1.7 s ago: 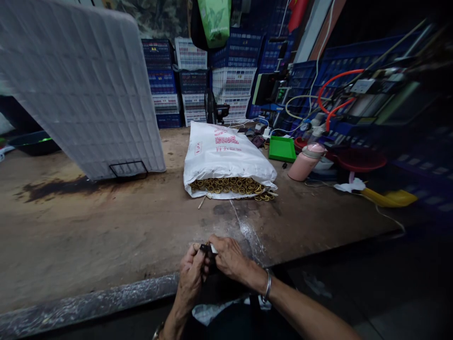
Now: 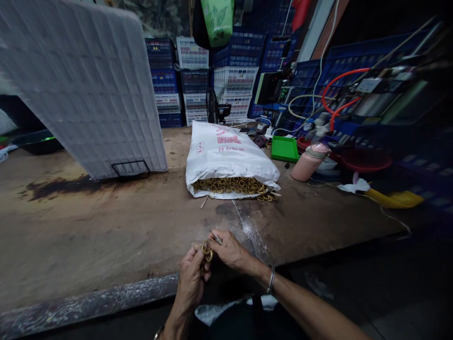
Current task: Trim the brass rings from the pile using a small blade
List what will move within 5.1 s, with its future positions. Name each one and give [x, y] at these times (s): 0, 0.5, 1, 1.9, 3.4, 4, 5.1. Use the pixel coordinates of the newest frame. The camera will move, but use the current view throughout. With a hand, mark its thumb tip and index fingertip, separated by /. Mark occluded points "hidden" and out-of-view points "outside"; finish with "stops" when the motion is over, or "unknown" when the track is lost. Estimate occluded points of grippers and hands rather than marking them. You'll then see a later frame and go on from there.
small blade with white-wrapped handle: [216, 238] [215, 240] [215, 244] [214, 253] [226, 239] [226, 241] [267, 214]
small bunch of brass rings: [207, 252] [202, 259] [201, 265] [205, 263] [209, 267] [221, 294] hidden
left hand: [205, 247]/[205, 254] [204, 245]/[205, 251] [207, 247]/[206, 250] [205, 248]/[208, 252] [215, 252]/[211, 256] [225, 285]/[221, 291] unknown
right hand: [209, 241]/[212, 249] [207, 244]/[207, 246] [206, 248]/[204, 247] [226, 257]/[216, 255] [215, 245]/[215, 251] [221, 243]/[227, 253] [261, 215]/[257, 220]

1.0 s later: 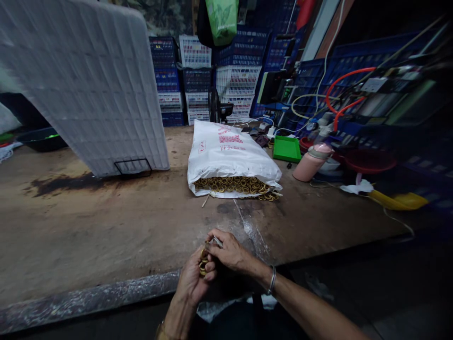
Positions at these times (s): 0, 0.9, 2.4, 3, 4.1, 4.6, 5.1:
small blade with white-wrapped handle: [217, 242] [215, 251] [227, 237] [227, 239] [268, 213] [277, 180] hidden
small bunch of brass rings: [202, 263] [206, 261] [211, 265] [222, 291] hidden hidden hidden
left hand: [208, 244]/[208, 248] [207, 246]/[210, 250] [216, 250]/[212, 253] [226, 283]/[222, 289] unknown
right hand: [207, 246]/[206, 245] [227, 255]/[217, 253] [216, 243]/[217, 249] [222, 242]/[229, 251] [262, 214]/[258, 219] [274, 180]/[275, 183] [275, 171]/[272, 174]

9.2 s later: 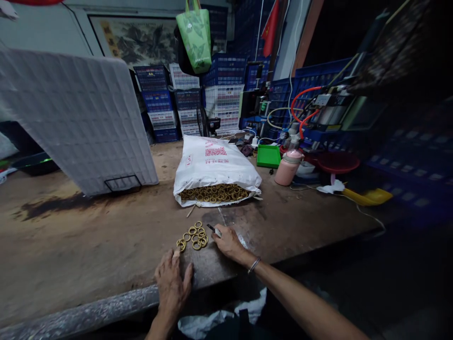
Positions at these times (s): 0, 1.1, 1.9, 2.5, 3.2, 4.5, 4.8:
small blade with white-wrapped handle: [214, 230] [194, 251] [209, 246] [211, 251] [208, 256] [199, 270] [200, 271]
left hand: [186, 263]/[178, 250] [182, 278]/[184, 270] [196, 260]/[199, 266] [201, 263]/[202, 263] [197, 266]/[198, 273] [195, 269]/[196, 275] [194, 271]/[196, 277]
right hand: [215, 235]/[214, 238] [202, 255]/[196, 247] [201, 254]/[204, 257] [203, 256]/[206, 260] [208, 262]/[204, 262] [209, 275]/[202, 268] [207, 277]/[201, 271]

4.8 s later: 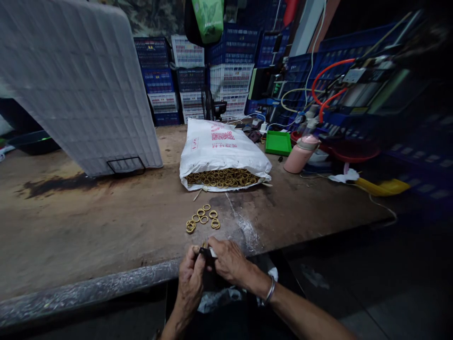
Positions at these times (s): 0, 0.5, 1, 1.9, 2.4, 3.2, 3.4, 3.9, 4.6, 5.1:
small blade with white-wrapped handle: [209, 252] [206, 222] [201, 219] [213, 237] [215, 237] [209, 242] [217, 225] [207, 200] [216, 212] [219, 222]
small bunch of brass rings: [205, 246] [200, 257] [201, 252] [201, 244] [205, 248] [204, 249] [208, 251] [193, 256] [210, 229] [210, 232]
left hand: [205, 252]/[206, 258] [200, 254]/[205, 257] [191, 244]/[192, 250] [200, 243]/[200, 248] [205, 248]/[205, 254] [204, 250]/[204, 258] [207, 253]/[207, 261] [194, 240]/[197, 244] [211, 232]/[212, 228] [212, 229]/[210, 240]
right hand: [217, 257]/[210, 252] [214, 228]/[211, 220] [206, 222]/[205, 212] [204, 238]/[208, 244] [206, 236]/[210, 245] [220, 245]/[213, 241] [225, 230]/[219, 225] [208, 206]/[208, 205] [211, 224]/[208, 225] [211, 225]/[214, 232]

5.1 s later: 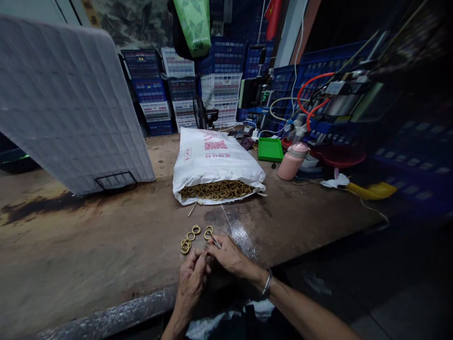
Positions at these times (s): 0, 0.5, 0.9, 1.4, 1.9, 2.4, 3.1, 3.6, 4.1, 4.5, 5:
small blade with white-wrapped handle: [215, 242] [212, 249] [208, 255] [215, 222] [210, 219] [209, 242] [212, 242] [209, 245] [205, 255] [206, 254] [205, 227]
small bunch of brass rings: [206, 254] [205, 253] [202, 263] [199, 278] [195, 273] [201, 253] [201, 254] [200, 256] [196, 264] [193, 271] [189, 281]
left hand: [208, 252]/[207, 263] [203, 253]/[203, 259] [203, 255]/[203, 260] [200, 255]/[206, 261] [197, 254]/[198, 255] [200, 252]/[203, 255] [200, 256]/[201, 253] [200, 255]/[201, 260] [200, 254]/[200, 256] [200, 257]/[200, 261] [191, 257]/[195, 258]
right hand: [207, 246]/[210, 254] [215, 254]/[209, 255] [217, 261]/[207, 257] [218, 227]/[217, 227] [216, 224]/[213, 222] [205, 247]/[203, 247] [203, 248]/[206, 252] [202, 251]/[201, 255] [215, 260]/[206, 257] [217, 256]/[210, 248] [206, 233]/[208, 229]

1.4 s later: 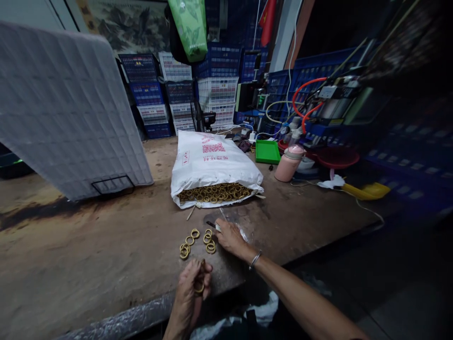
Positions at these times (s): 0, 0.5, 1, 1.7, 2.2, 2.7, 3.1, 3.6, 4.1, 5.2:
small blade with white-wrapped handle: [214, 226] [209, 222] [208, 246] [211, 246] [208, 249] [204, 259] [205, 258] [204, 231] [206, 235] [207, 243]
small bunch of brass rings: [199, 283] [195, 278] [200, 258] [200, 258] [199, 260] [196, 269] [193, 276] [189, 287] [192, 280] [200, 264]
left hand: [200, 259]/[205, 265] [197, 259]/[198, 260] [200, 256]/[202, 260] [200, 261]/[200, 257] [200, 260]/[200, 264] [199, 259]/[199, 261] [200, 262]/[199, 266] [191, 262]/[194, 263] [194, 258]/[193, 258] [197, 264]/[199, 269]
right hand: [217, 230]/[216, 230] [215, 228]/[212, 226] [205, 251]/[202, 252] [203, 252]/[205, 256] [201, 256]/[200, 260] [215, 264]/[206, 261] [217, 260]/[209, 252] [205, 236]/[207, 233] [204, 239]/[204, 240] [205, 251]/[205, 261]

